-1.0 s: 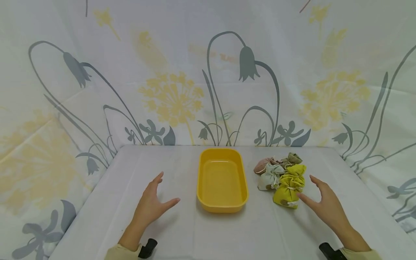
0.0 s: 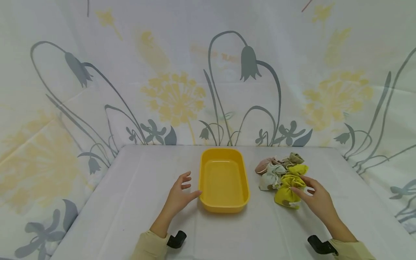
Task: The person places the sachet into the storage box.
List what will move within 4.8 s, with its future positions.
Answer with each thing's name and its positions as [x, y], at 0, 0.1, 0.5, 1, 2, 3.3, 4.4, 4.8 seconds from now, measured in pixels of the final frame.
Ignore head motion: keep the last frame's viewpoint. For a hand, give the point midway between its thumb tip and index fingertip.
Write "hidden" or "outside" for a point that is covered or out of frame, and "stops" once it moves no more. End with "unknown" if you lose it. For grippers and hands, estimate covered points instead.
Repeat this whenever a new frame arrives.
yellow drawstring sachet: [288, 192] [288, 192] [288, 192] [288, 193] [279, 189] [254, 172] [234, 163] [227, 162]
right hand: [297, 181] [296, 181] [294, 181] [294, 182] [288, 177] [262, 160] [240, 152] [232, 151]

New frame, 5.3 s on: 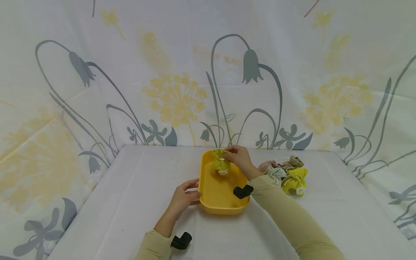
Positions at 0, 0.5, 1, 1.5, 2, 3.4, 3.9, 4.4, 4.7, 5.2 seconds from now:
right hand: [225, 152] [220, 150] [220, 150] [226, 153] [228, 159] [256, 185] [275, 183] [283, 177] [283, 173] [276, 171]

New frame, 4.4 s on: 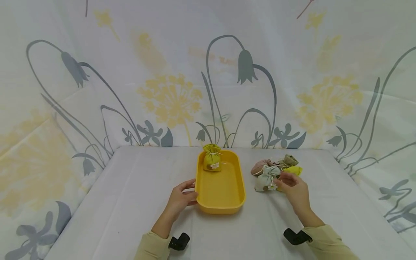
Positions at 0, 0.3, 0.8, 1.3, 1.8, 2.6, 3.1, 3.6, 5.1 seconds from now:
pale blue drawstring sachet: [266, 179] [266, 179] [266, 179] [265, 180] [260, 181] [255, 174] [241, 170] [225, 168] [211, 169]
right hand: [278, 175] [279, 172] [271, 169] [270, 170] [267, 170] [261, 163] [247, 158] [232, 156] [214, 159]

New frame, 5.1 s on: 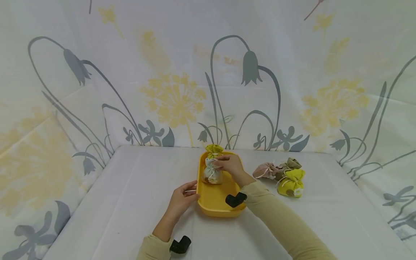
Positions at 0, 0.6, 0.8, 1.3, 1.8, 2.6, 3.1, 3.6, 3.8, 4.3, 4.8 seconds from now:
right hand: [216, 160] [224, 160] [225, 164] [233, 173] [244, 178] [264, 182] [274, 185] [283, 184] [286, 184] [293, 181] [299, 179]

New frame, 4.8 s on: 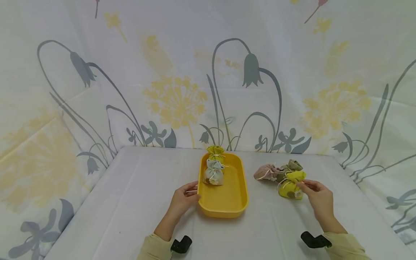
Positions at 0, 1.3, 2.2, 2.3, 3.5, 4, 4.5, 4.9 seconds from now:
yellow drawstring sachet: [292, 185] [292, 187] [287, 189] [285, 189] [248, 178] [232, 176] [220, 175] [215, 179]
right hand: [300, 180] [296, 182] [295, 183] [295, 183] [256, 170] [240, 167] [227, 167] [220, 170]

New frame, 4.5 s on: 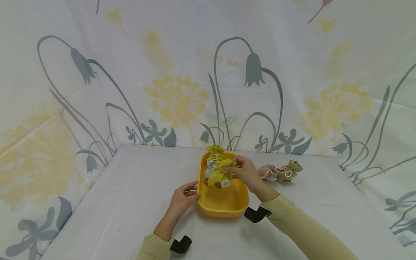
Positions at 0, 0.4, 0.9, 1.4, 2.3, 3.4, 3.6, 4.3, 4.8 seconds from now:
yellow drawstring sachet: [220, 175] [215, 178] [212, 186] stops
right hand: [228, 167] [220, 170] [216, 177] [222, 176] [240, 184] [273, 183] [278, 181] [292, 178] [299, 175]

